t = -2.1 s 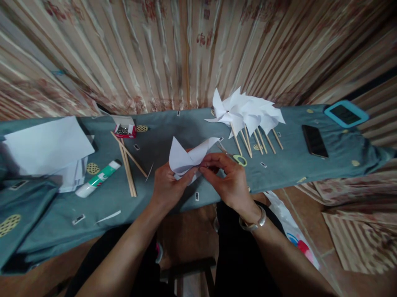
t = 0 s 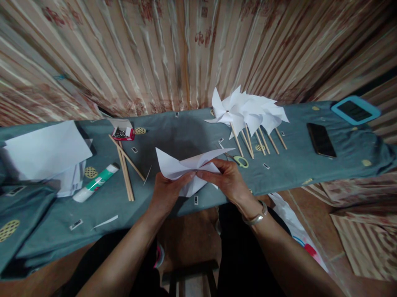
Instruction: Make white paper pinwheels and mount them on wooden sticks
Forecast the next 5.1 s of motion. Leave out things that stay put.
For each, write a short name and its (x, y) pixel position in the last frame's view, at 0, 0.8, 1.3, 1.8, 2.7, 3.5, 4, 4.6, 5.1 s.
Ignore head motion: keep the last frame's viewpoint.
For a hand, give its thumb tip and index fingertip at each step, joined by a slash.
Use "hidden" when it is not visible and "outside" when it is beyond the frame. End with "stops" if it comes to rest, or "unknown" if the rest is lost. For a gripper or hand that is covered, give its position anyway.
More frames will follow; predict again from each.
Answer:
wooden stick: (127, 158) (127, 158) (127, 158) (127, 158) (127, 158) (127, 158) (127, 158) (128, 160) (128, 167)
left hand: (196, 172)/(193, 164) (195, 173)/(191, 164) (195, 172)/(190, 164) (195, 172)/(190, 165) (195, 176)/(190, 169) (194, 180)/(191, 172) (149, 162)/(153, 156) (137, 171)/(145, 168) (142, 173)/(144, 176)
right hand: (196, 175)/(198, 172) (194, 176)/(197, 173) (195, 175)/(198, 174) (195, 174)/(198, 175) (194, 174)/(199, 176) (193, 174)/(196, 175) (203, 168)/(206, 169) (201, 168)/(203, 169) (199, 170)/(202, 170)

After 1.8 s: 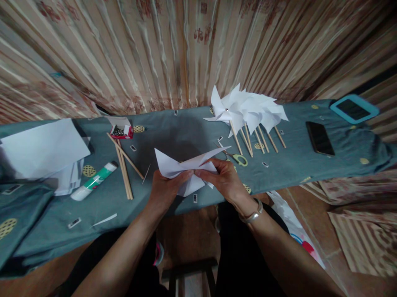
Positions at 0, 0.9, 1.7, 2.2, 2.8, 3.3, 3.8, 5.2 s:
white paper pinwheel: (192, 168) (191, 170) (190, 171) (198, 165) (198, 166) (196, 167) (205, 186) (206, 187)
wooden stick: (125, 156) (125, 156) (125, 156) (125, 156) (126, 158) (127, 165) (167, 178) (185, 173)
left hand: (194, 171)/(189, 164) (194, 175)/(189, 167) (192, 178)/(190, 170) (147, 160)/(152, 154) (135, 169)/(144, 167) (141, 172)/(142, 174) (168, 192)/(173, 191) (193, 173)/(191, 167)
right hand: (193, 172)/(197, 173) (193, 172)/(198, 174) (192, 172)/(195, 173) (202, 166)/(205, 168) (200, 167)/(202, 168) (198, 168)/(201, 168) (206, 182)/(206, 179) (217, 180)/(206, 180)

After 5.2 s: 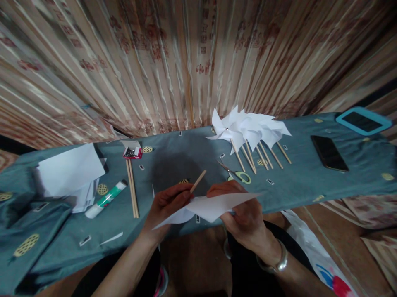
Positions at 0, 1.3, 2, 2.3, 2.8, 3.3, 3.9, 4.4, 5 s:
white paper pinwheel: (206, 208) (217, 213) (216, 213) (216, 214) (215, 214) (216, 215) stops
wooden stick: (187, 194) (200, 196) stops
left hand: (194, 194)/(193, 187) (196, 202)/(199, 199) (195, 204)/(198, 201) (197, 203)/(199, 201) (197, 202)/(200, 200) (197, 204)/(202, 203) (198, 203)/(202, 204) (198, 203)/(202, 201) (196, 204)/(200, 201)
right hand: (216, 201)/(206, 201) (226, 208)/(217, 195) (224, 206)/(215, 198) (222, 208)/(216, 199) stops

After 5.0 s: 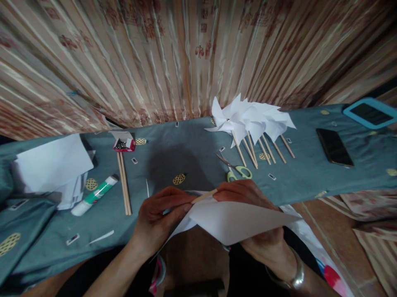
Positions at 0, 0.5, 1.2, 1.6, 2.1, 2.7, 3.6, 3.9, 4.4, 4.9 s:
white paper pinwheel: (215, 219) (215, 219) (208, 218) (200, 211) (196, 206) (192, 209) (197, 218) (198, 224) stops
wooden stick: (194, 201) (195, 202) (163, 217) (152, 216) (147, 217) (137, 224) (133, 232) (129, 237) (128, 241) (125, 244)
left hand: (192, 203)/(196, 199) (187, 205)/(197, 204) (178, 211)/(190, 206) (172, 210)/(186, 203) (172, 210)/(186, 203) (173, 213)/(183, 206) (180, 213)/(186, 214) (178, 217)/(185, 220) (177, 221)/(183, 222) (175, 222)/(182, 224)
right hand: (223, 211)/(215, 200) (230, 206)/(216, 201) (220, 207)/(207, 192) (213, 203)/(196, 190) (211, 202)/(195, 190) (206, 206)/(193, 196) (203, 213)/(190, 201) (200, 215)/(189, 205) (202, 216)/(186, 206) (200, 220)/(183, 206)

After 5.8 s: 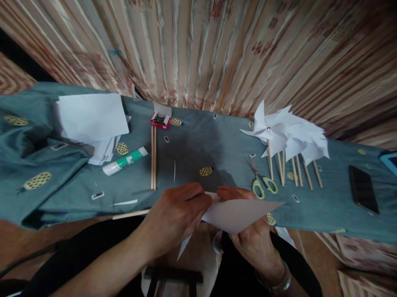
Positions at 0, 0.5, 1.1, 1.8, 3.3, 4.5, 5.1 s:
white paper pinwheel: (223, 214) (226, 209) (220, 195) (215, 148) (241, 125) (247, 130) (245, 130)
wooden stick: (158, 210) (163, 209) (169, 202) hidden (226, 164) (227, 171) (226, 173)
silver thumbtack: hidden hidden hidden (215, 148) (242, 123) (247, 129) (246, 128)
left hand: (210, 204)/(210, 209) (211, 202)/(212, 207) (211, 187)/(214, 193) (212, 159)/(205, 159) (230, 170)/(226, 167) (232, 173)/(230, 170) (230, 173)/(228, 172)
right hand: (228, 209)/(218, 190) (232, 209)/(217, 200) (228, 196)/(231, 173) (237, 183)/(229, 174) (216, 181)/(211, 187) (269, 159)/(258, 156) (262, 163)/(250, 165)

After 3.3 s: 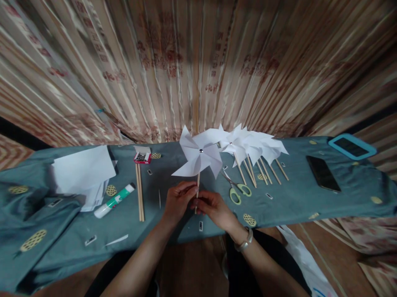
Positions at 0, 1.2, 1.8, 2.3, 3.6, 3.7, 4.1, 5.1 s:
white paper pinwheel: (201, 152) (206, 155) (204, 155) (204, 154) (213, 160) (213, 160) (213, 160) (210, 158)
wooden stick: (198, 183) (201, 189) (201, 191) (201, 187) (205, 190) (205, 191) (205, 193) (203, 188)
silver thumbtack: (201, 150) (206, 154) (204, 153) (204, 153) (213, 159) (214, 158) (213, 158) (210, 157)
left hand: (200, 188)/(199, 186) (204, 190)/(203, 187) (204, 190)/(203, 189) (203, 190)/(203, 188) (208, 194)/(207, 194) (208, 195)/(207, 194) (208, 194)/(208, 192) (204, 193)/(204, 191)
right hand: (191, 200)/(191, 206) (222, 174)/(220, 171) (216, 178)/(214, 180) (217, 176)/(214, 180) (225, 172)/(220, 173) (225, 172)/(220, 173) (219, 175)/(218, 181) (231, 170)/(232, 169)

